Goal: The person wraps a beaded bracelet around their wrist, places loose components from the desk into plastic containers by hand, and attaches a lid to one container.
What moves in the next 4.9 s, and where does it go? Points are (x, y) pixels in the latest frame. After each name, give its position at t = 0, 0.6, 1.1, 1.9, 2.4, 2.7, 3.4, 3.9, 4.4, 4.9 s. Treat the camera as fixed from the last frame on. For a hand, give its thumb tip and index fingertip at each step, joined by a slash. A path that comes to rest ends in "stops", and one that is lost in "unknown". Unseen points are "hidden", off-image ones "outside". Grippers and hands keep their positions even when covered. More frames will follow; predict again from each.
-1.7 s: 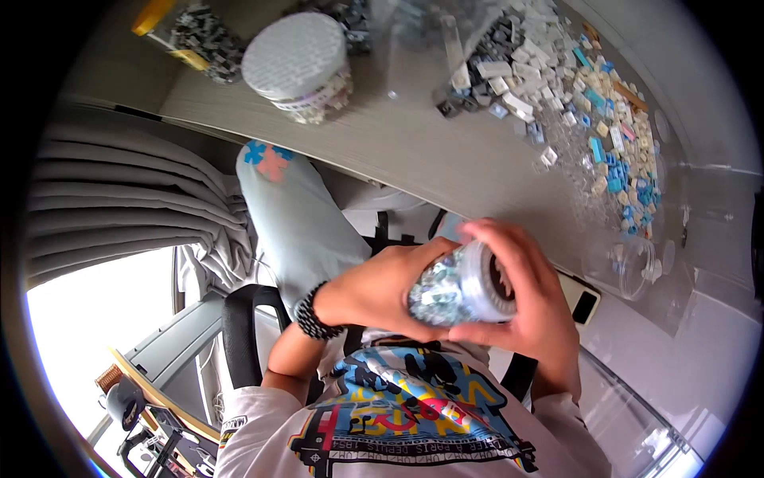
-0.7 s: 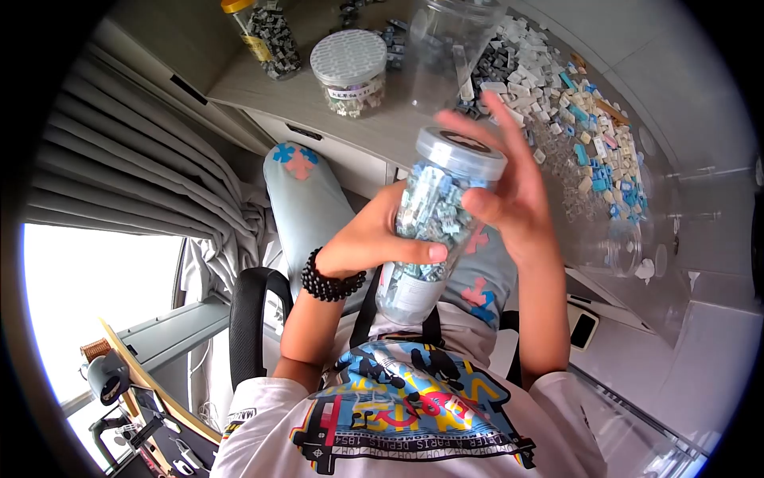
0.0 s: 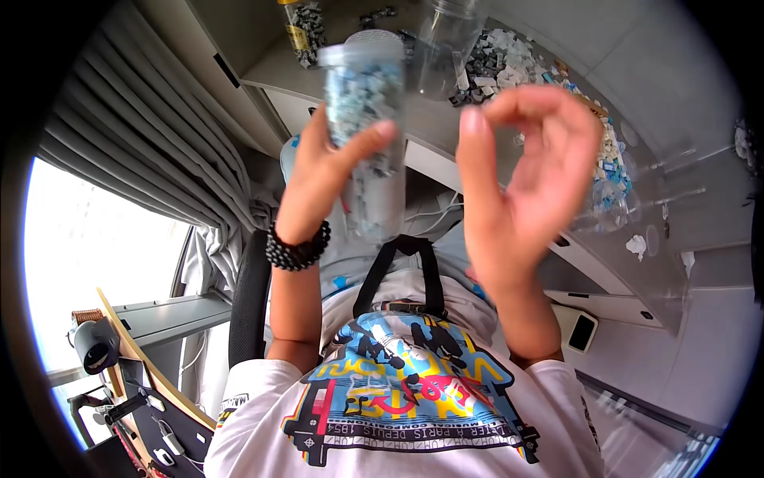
clear jar of light blue keycaps: (366, 137) (265, 92) (210, 65) (218, 44) (263, 20) stops
clear lid with dark sticker: (362, 51) (214, 29) (153, 37) (195, 25) outside stops
white-lidded tub of keycaps: (380, 39) (380, 39) (380, 39) (380, 39) (380, 39) (380, 39) (321, 53) (303, 44) stops
tall clear open jar: (448, 45) (448, 45) (448, 45) (448, 45) (448, 45) (448, 45) (448, 45) (448, 45) (436, 36) (388, 65)
small clear empty jar: (606, 212) (606, 212) (606, 212) (606, 212) (606, 212) (606, 212) (606, 212) (606, 212) (606, 212) (632, 266)
left hand: (388, 125)/(369, 106) (221, 65)/(270, 51) (181, 43)/(199, 40) (246, 37)/(204, 47) (280, 19)/(237, 24) (293, 48)/(254, 52) (352, 62)/(290, 44) (332, 49)/(273, 37) (465, 68)/(419, 23) (450, 81)/(358, 41)
right hand: (463, 121)/(523, 109) outside/(445, 391) (550, 310)/(505, 243) (563, 213)/(551, 243) (549, 231)/(541, 247) (545, 233)/(539, 250) (517, 207)/(515, 226) (517, 211)/(516, 227) (581, 231)/(630, 239) (623, 266)/(645, 281)

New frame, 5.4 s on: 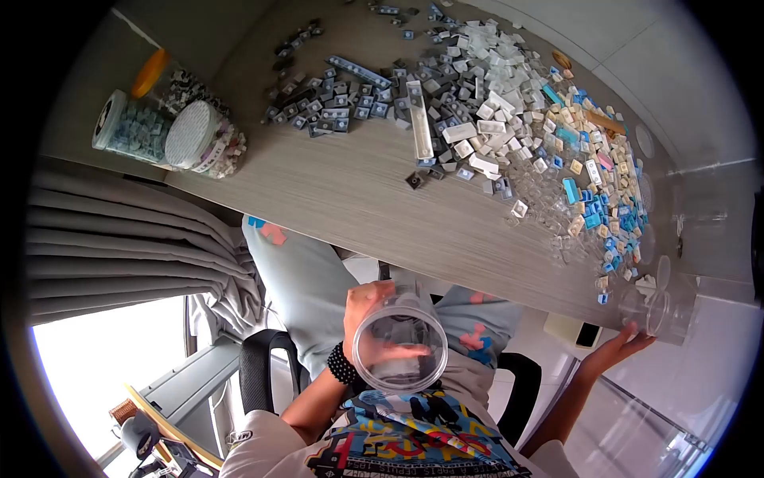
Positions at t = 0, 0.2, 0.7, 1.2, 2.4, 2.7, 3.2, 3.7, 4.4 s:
tall clear open jar: (399, 335) (396, 314) (436, 296) (417, 288) (404, 283) (400, 283) (405, 288) (401, 290) (391, 281)
left hand: (425, 353)/(371, 290) (418, 339)/(378, 277) (424, 319)/(419, 269) (419, 314)/(399, 260) (413, 301)/(381, 253) (412, 300)/(377, 256) (414, 315)/(384, 262) (411, 316)/(383, 264) (405, 308)/(366, 252)
right hand: (633, 319)/(650, 321) (617, 336)/(648, 339) (482, 149)/(490, 123) (504, 152)/(506, 130) (491, 194)/(497, 181) (481, 200)/(481, 182) (452, 180)/(453, 162) (463, 224)/(474, 207) (493, 191)/(500, 169)

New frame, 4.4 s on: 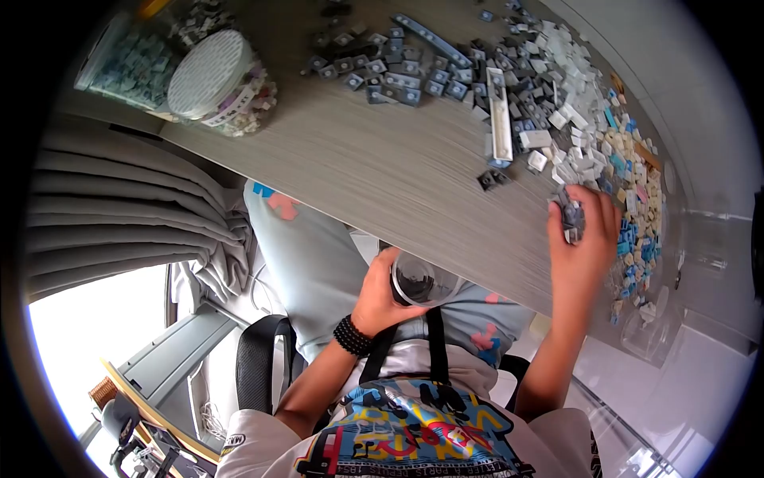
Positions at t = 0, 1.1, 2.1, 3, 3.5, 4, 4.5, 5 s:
tall clear open jar: (423, 278) (416, 282) (427, 282) (435, 279) (423, 276) (406, 271) (416, 271) (418, 270)
left hand: (428, 306)/(396, 242) (429, 311)/(404, 253) (434, 310)/(416, 254) (434, 306)/(412, 250) (430, 302)/(407, 245) (427, 294)/(395, 241) stops
right hand: (558, 209)/(573, 189) (532, 218)/(552, 198) (579, 234)/(591, 212) (505, 231)/(519, 219) (455, 276)/(469, 248) (436, 293)/(434, 277) (490, 202)/(492, 175) (456, 247)/(439, 218)

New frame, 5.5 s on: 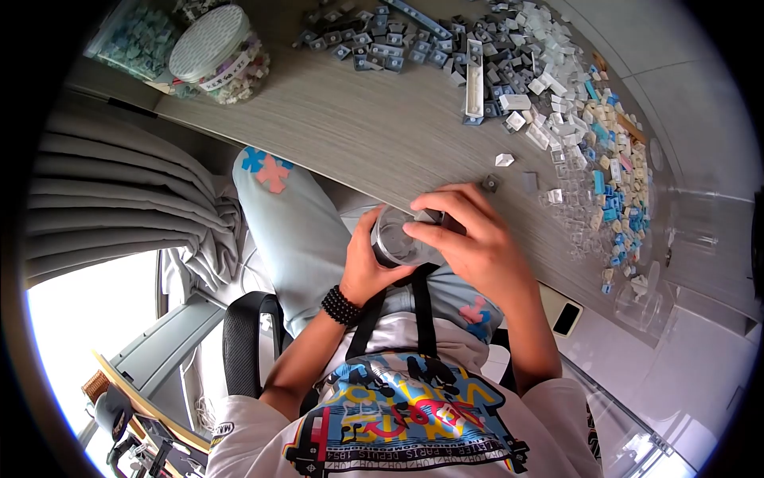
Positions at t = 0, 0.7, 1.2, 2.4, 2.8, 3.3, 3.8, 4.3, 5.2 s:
long white spacebar keycap: (474, 79) (474, 79) (474, 79) (474, 79) (474, 79) (482, 85) (455, 255) (448, 261) (599, 112)
right hand: (432, 238)/(411, 226) (473, 210)/(464, 186) (454, 209)/(447, 189) (453, 279)/(440, 259) (456, 147)/(485, 137) (492, 126)/(509, 133) (485, 287)/(492, 270) (479, 293)/(477, 278) (614, 135)/(619, 114)

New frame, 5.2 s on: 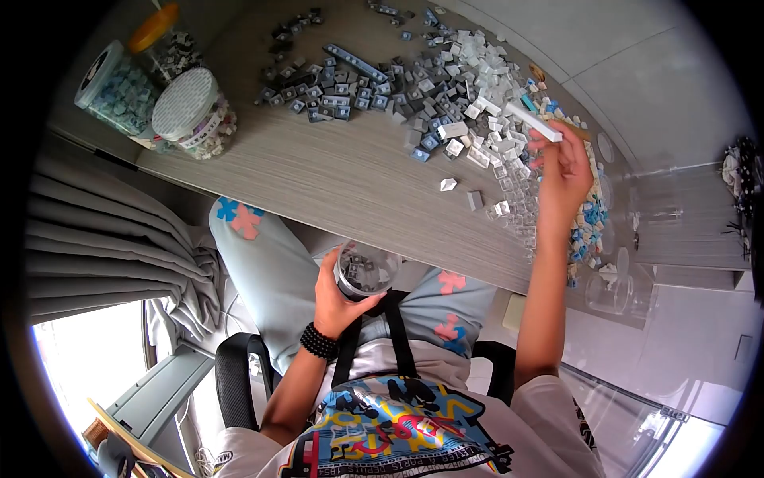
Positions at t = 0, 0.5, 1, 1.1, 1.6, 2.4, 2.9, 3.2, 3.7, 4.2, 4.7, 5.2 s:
tall clear open jar: (366, 269) (365, 269) (366, 269) (367, 268) (367, 270) (365, 266) (360, 260) (363, 261) (352, 265) stops
long white spacebar keycap: (534, 122) (514, 102) stops
long gray spacebar keycap: (357, 63) (357, 63) (357, 63) (357, 63) (357, 63) (357, 63) (325, 57) (339, 55) (369, 234) hidden hidden hidden
small white keycap: (448, 184) (448, 184) (448, 184) (448, 184) (448, 184) (448, 184) (448, 184) (448, 184) (442, 193) (436, 202) (430, 212) (453, 169)
right hand: (547, 140)/(550, 120) (453, 152)/(445, 123) (493, 147)/(493, 124) (466, 142)/(472, 112) (349, 87)/(378, 55) (376, 18)/(381, 16) (323, 96)/(345, 50) (346, 68)/(352, 52) (366, 235)/(381, 220) (368, 258)/(379, 242) (429, 227)/(437, 211) (460, 177)/(467, 162)

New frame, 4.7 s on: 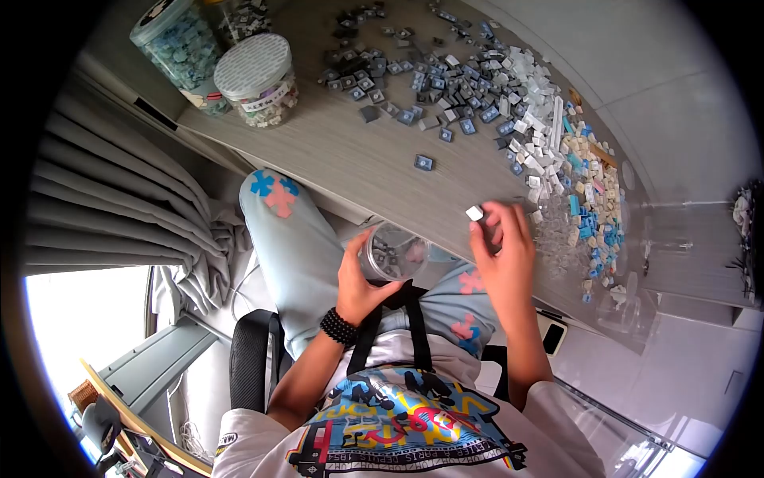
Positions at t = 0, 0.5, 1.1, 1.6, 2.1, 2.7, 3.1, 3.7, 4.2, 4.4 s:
tall clear open jar: (395, 252) (393, 251) (395, 253) (398, 253) (397, 253) (397, 251) (399, 252) (399, 254) (392, 286) (396, 289)
small white keycap: (475, 213) (500, 176) (502, 172) (502, 172) hidden hidden hidden hidden hidden hidden
handful of gray keycaps: (454, 93) (454, 93) (454, 93) (438, 82) (424, 83) (419, 73) (419, 67) (449, 55) (467, 108) (476, 118)
left hand: (402, 278)/(367, 233) (404, 277)/(367, 231) (406, 279)/(371, 232) (409, 281)/(374, 233) (408, 281)/(374, 232) (406, 280)/(373, 232) (408, 281)/(374, 232) (406, 283)/(373, 235) (398, 318)/(355, 272) (410, 329)/(359, 274)
right hand: (474, 227)/(484, 212) (507, 184)/(514, 172) (397, 108)/(437, 60) (412, 97)/(427, 73) (404, 89)/(417, 70) (405, 76)/(420, 62) (405, 75)/(417, 58) (424, 51)/(440, 49) (436, 77)/(434, 89) (441, 94)/(437, 106)

